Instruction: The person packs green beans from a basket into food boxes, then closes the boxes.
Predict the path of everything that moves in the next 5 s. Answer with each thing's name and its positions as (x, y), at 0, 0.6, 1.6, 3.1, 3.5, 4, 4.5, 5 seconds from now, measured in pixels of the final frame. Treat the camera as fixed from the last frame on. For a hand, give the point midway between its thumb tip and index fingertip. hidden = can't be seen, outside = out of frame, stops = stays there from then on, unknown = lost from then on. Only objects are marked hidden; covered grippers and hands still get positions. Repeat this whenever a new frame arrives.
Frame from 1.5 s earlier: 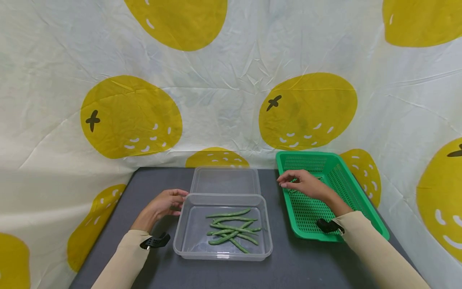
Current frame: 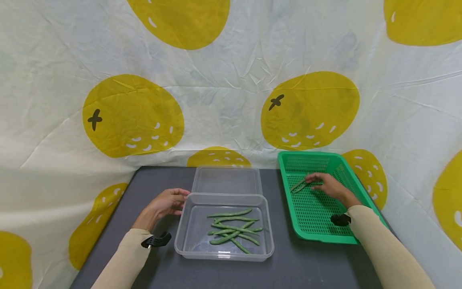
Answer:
green bean: (304, 185) (306, 190) (308, 192) (293, 179) (285, 180) (275, 183) (262, 190) (249, 195)
right hand: (314, 185) (317, 188) (318, 191) (306, 183) (299, 184) (287, 188) (276, 195) (262, 199)

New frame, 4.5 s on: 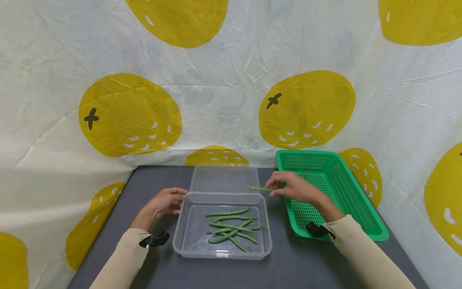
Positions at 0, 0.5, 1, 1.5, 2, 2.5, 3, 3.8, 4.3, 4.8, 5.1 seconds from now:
green bean: (260, 189) (247, 194) (231, 198) (233, 218) stops
right hand: (273, 194) (260, 198) (244, 203) (249, 196) (267, 188) (287, 177) (295, 178) (299, 183) stops

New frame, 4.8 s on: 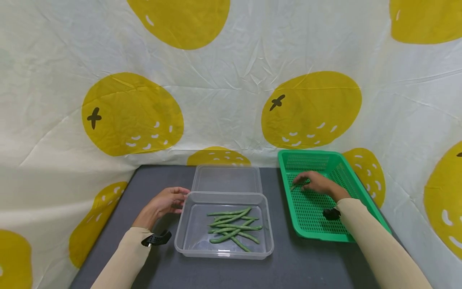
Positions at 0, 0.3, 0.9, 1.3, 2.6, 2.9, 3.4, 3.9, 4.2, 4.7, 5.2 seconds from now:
green bean: (300, 183) (299, 184) (302, 192) (306, 194) (301, 178) (297, 177) (286, 179) (275, 183) (269, 183) (256, 190) (248, 195)
right hand: (303, 186) (301, 185) (306, 189) (312, 192) (307, 180) (304, 181) (295, 183) (285, 186) (279, 187) (266, 193) (255, 199)

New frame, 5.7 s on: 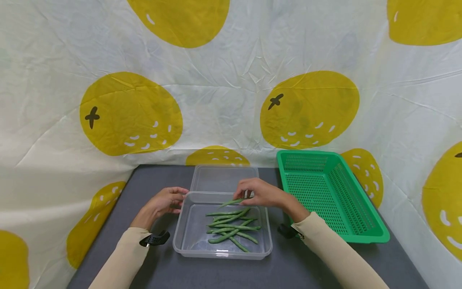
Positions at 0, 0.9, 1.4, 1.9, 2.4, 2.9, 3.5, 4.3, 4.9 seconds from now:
translucent plastic lid: (225, 181) (225, 181) (225, 181) (225, 181) (225, 181) (225, 182) (226, 176) (225, 167) (226, 167)
left hand: (190, 196) (190, 196) (190, 196) (193, 183) (197, 172) (197, 170) (195, 167) (191, 161) (190, 169)
right hand: (242, 205) (234, 211) (242, 194) (253, 171) (260, 165) (261, 170) (263, 165) (268, 157) (274, 162)

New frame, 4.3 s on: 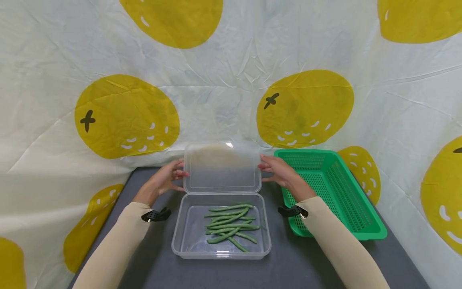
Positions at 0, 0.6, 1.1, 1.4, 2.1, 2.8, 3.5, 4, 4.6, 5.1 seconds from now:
translucent plastic lid: (222, 168) (223, 169) (223, 173) (224, 182) (221, 200) (221, 222) (221, 222) (221, 222) (221, 218) (221, 217)
left hand: (188, 163) (187, 170) (186, 174) (185, 176) (184, 191) (184, 204) (186, 202) (188, 204) (189, 199) (183, 222)
right hand: (265, 157) (271, 163) (270, 168) (269, 167) (264, 181) (262, 193) (262, 195) (262, 195) (263, 195) (263, 202)

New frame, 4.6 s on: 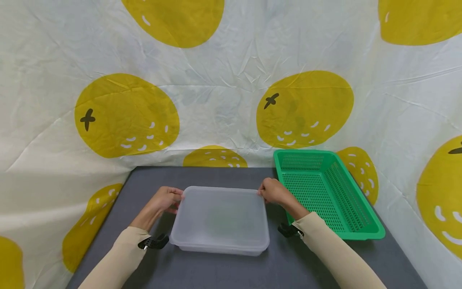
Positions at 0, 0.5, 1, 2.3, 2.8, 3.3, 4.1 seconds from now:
left hand: (188, 198) (183, 221) (182, 220) (221, 207) (219, 204) stops
right hand: (263, 194) (263, 202) (263, 201) (234, 202) (232, 205) (233, 205) (228, 204)

